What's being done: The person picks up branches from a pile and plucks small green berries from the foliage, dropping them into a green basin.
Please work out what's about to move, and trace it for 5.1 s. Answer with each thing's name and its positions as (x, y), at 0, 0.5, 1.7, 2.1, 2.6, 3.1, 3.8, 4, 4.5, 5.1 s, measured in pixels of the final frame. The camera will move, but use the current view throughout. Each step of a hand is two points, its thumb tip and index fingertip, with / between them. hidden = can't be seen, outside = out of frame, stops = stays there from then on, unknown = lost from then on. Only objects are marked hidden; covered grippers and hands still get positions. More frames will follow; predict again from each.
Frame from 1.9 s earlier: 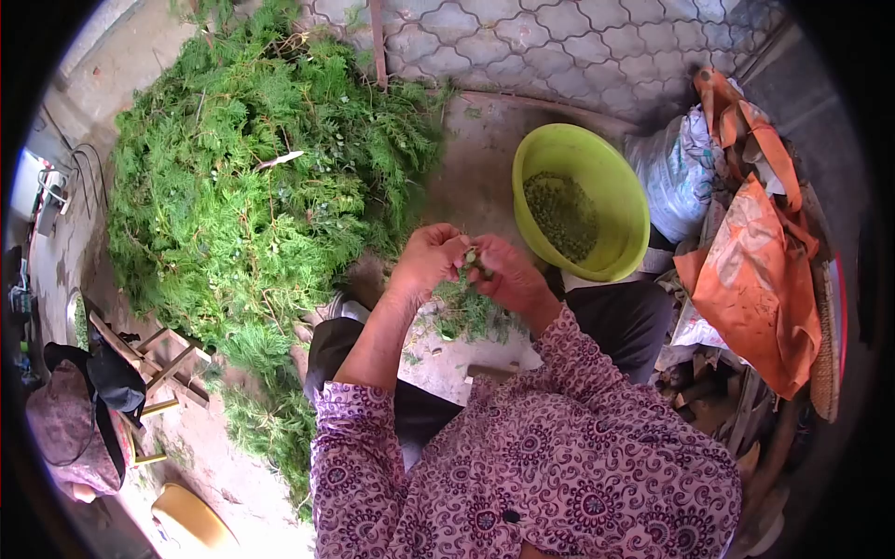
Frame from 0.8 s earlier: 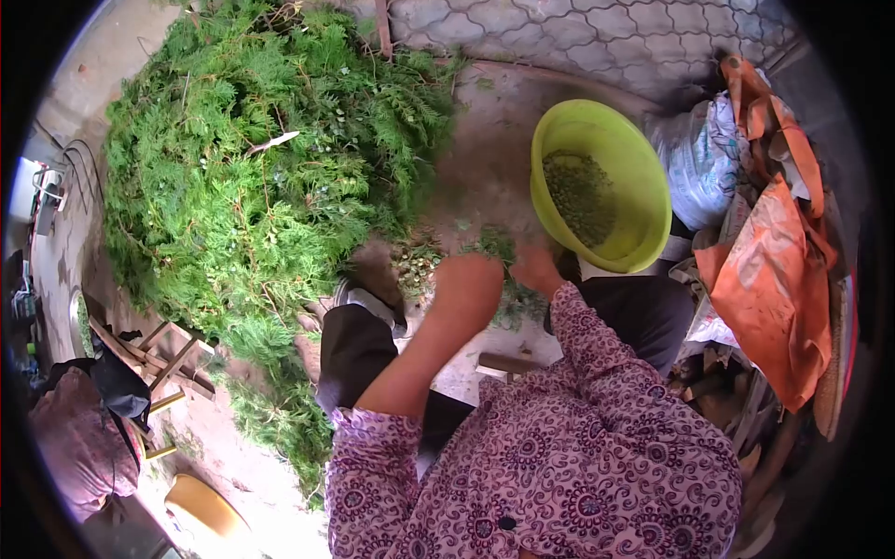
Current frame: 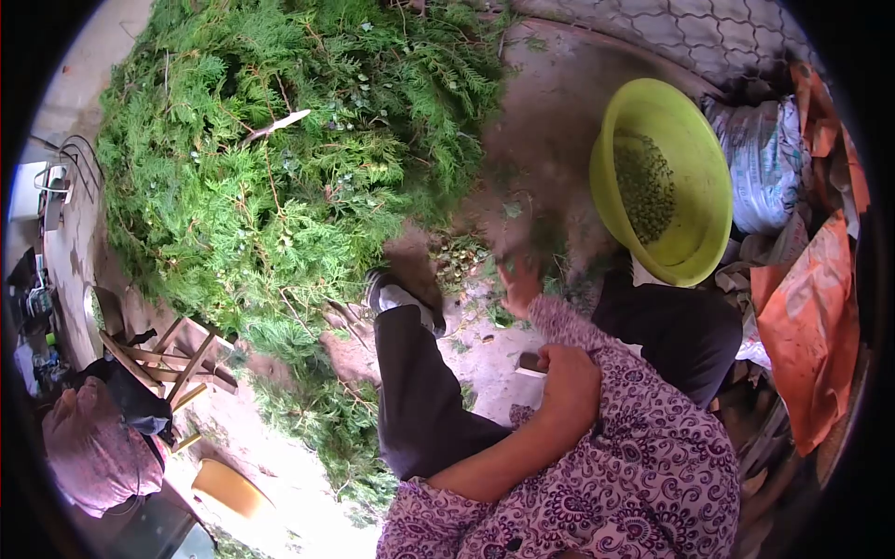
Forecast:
bunch of loose cypress sprigs: (509, 302) (496, 347) stops
left hand: (577, 376)/(567, 363) (595, 381)/(603, 343) (575, 382)/(578, 350) (568, 380)/(573, 352) (567, 384)/(568, 349) (562, 379)/(565, 349) (552, 382)/(555, 350) stops
right hand: (503, 300)/(501, 265) (482, 263)/(484, 254) (485, 259)/(483, 256) (506, 276)/(503, 271) (498, 285)/(501, 280) (481, 280)/(479, 272) (461, 260)/(463, 250) (468, 265)/(467, 262) (448, 267)/(452, 254) (467, 255)/(466, 257)

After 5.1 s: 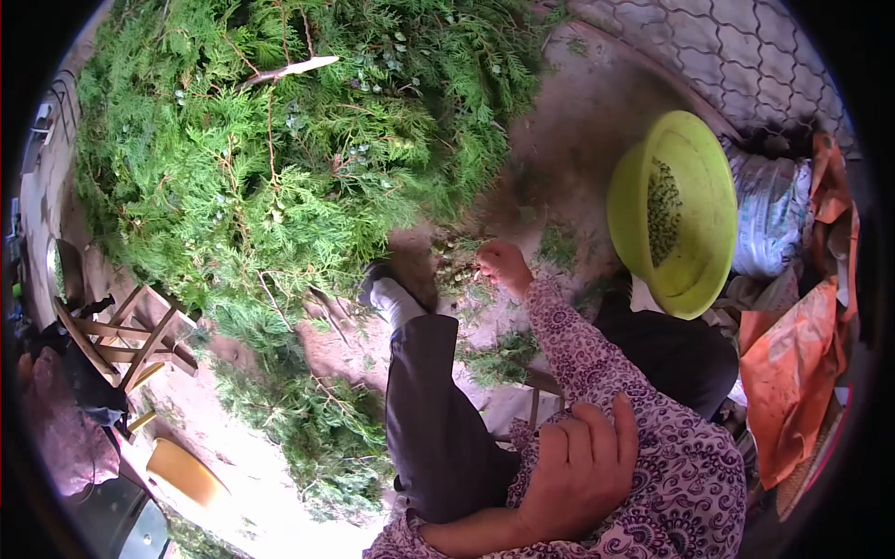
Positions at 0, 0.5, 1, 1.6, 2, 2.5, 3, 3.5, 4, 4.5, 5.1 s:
left hand: (607, 437)/(612, 403) (602, 434)/(608, 398) (600, 432)/(606, 396) (599, 433)/(606, 398) (596, 432)/(601, 398) (605, 450)/(613, 412) (596, 440)/(600, 405) (598, 441)/(599, 406) (592, 434)/(594, 403) (591, 428)/(595, 400) (591, 422)/(595, 393)
right hand: (478, 257)/(476, 259) (482, 285)/(481, 281) (450, 275)/(458, 274) (454, 273)/(454, 277) (448, 280)/(457, 279) (651, 214)/(661, 198) (444, 260)/(444, 238) (460, 253)/(458, 252) (441, 258)/(447, 251) (426, 250)/(431, 240) (431, 275)/(435, 258)

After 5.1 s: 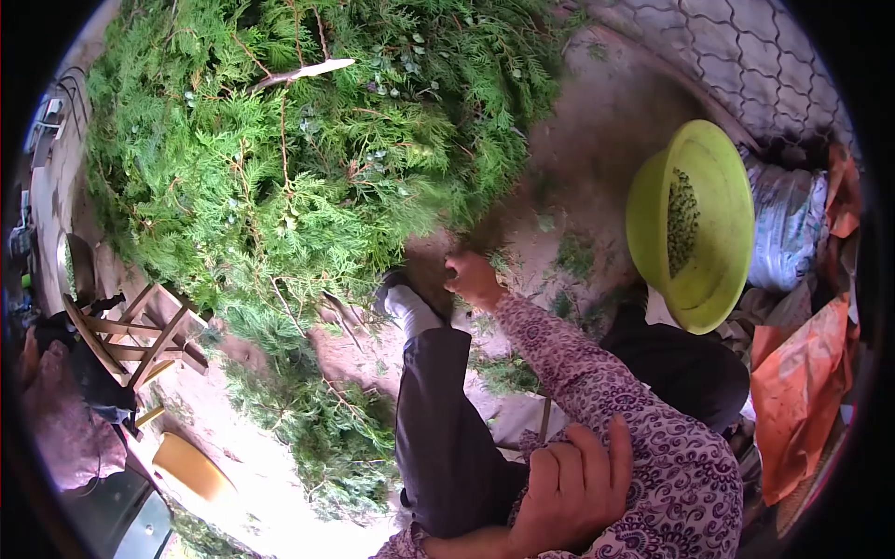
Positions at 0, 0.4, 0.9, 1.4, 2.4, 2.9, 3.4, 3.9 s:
bunch of loose cypress sprigs: (506, 375) (506, 375) (506, 375) (506, 375) (506, 375) (506, 375) (506, 375) (520, 352)
left hand: (604, 447)/(611, 419) (603, 456)/(609, 426) (604, 458)/(610, 425) (596, 454)/(605, 423) (620, 478)/(625, 445) (620, 463)/(624, 432) (614, 453)/(623, 422) (617, 462)/(626, 430)
right hand: (448, 282)/(451, 266) (476, 283)/(474, 281) (461, 292)/(464, 284) (448, 287)/(450, 279) (687, 223)/(690, 221) (586, 239)/(600, 225) (499, 374)/(499, 335) (493, 390)/(509, 353)

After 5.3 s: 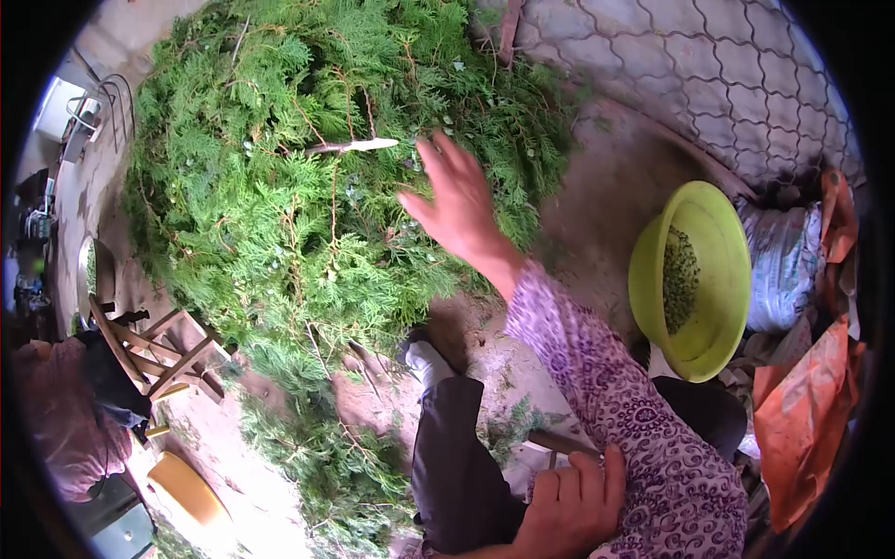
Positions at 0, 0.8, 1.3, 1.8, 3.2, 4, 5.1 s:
cypress branch with pale broken stem: (308, 193) (348, 226) (541, 373) (644, 360) (672, 356) (699, 374) (695, 375)
left hand: (601, 484)/(605, 451) (605, 476)/(608, 445) (597, 397)/(606, 356) (628, 348)/(639, 330) (690, 312)/(678, 301) (699, 410)/(745, 386) (708, 381)/(713, 383)
right hand: (408, 192)/(432, 138) (498, 264)/(505, 271) (672, 395)/(674, 381) (746, 386)/(747, 360) (710, 405)/(703, 381) (701, 353)/(693, 356) (733, 378)/(729, 360)

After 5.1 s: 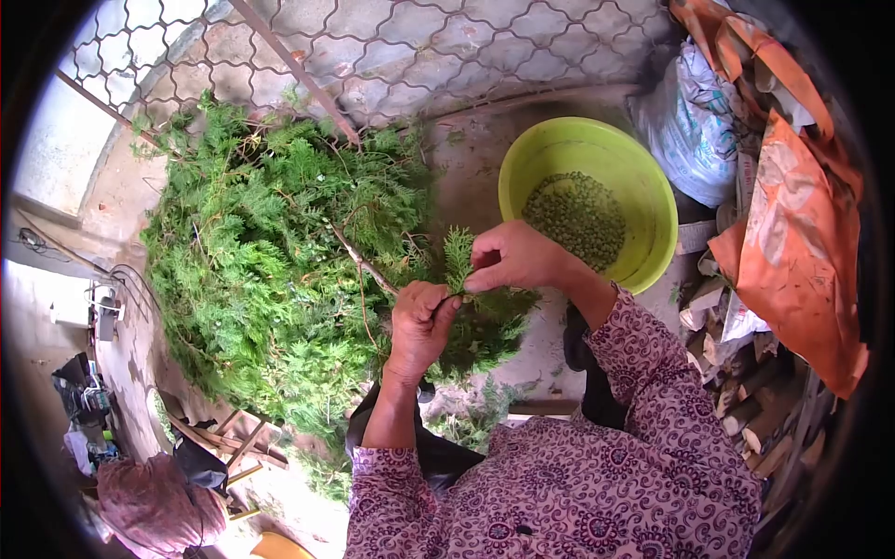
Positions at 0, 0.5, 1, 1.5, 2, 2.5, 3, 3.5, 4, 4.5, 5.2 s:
cypress branch with pale broken stem: (436, 300) (433, 302) (420, 293) (427, 289) (425, 291) (424, 292) (421, 294) (420, 297) (435, 290) (437, 299) (424, 292)
left hand: (456, 299)/(448, 299) (457, 303)/(451, 303) (404, 283)/(407, 283) (428, 288)/(435, 288) (410, 289)/(415, 290) (409, 290)/(414, 290) (422, 288)/(428, 294) (414, 300)/(416, 299) (425, 293)/(427, 284) (426, 308)/(433, 300) (430, 282)/(435, 292)
right hand: (476, 286)/(482, 273) (465, 269)/(473, 264) (473, 243)/(467, 237) (443, 272)/(452, 261) (468, 235)/(467, 239) (498, 201)/(494, 209) (437, 284)/(438, 275) (517, 245)/(515, 249) (455, 296)/(441, 289) (452, 308)/(438, 309) (441, 298)/(452, 275)

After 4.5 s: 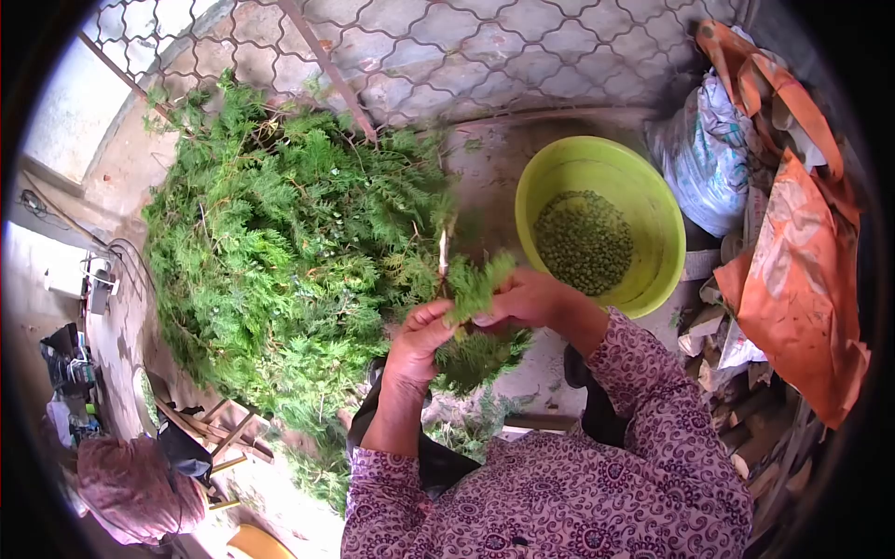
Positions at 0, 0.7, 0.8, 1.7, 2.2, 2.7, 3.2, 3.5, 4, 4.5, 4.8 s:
cypress branch with pale broken stem: (461, 307) (447, 299) (447, 300) (445, 299) (451, 294) (439, 293) (445, 295) (428, 294) (423, 298) (437, 299) (446, 297)
left hand: (449, 316)/(455, 308) (453, 289)/(457, 300) (454, 294)/(458, 304) (447, 294)/(450, 301) (459, 302)/(456, 296) (427, 286)/(429, 291) (431, 287)/(436, 293) (400, 278)/(403, 289) (397, 273)/(404, 284) (455, 300)/(454, 287) (409, 303)/(384, 283)
right hand: (479, 318)/(463, 318) (466, 306)/(477, 284) (465, 311)/(477, 297) (485, 296)/(486, 293) (491, 272)/(488, 269) (477, 285)/(483, 282) (475, 297)/(472, 281) (515, 293)/(511, 289) (528, 266)/(523, 241) (442, 287)/(429, 273) (463, 253)/(443, 268)

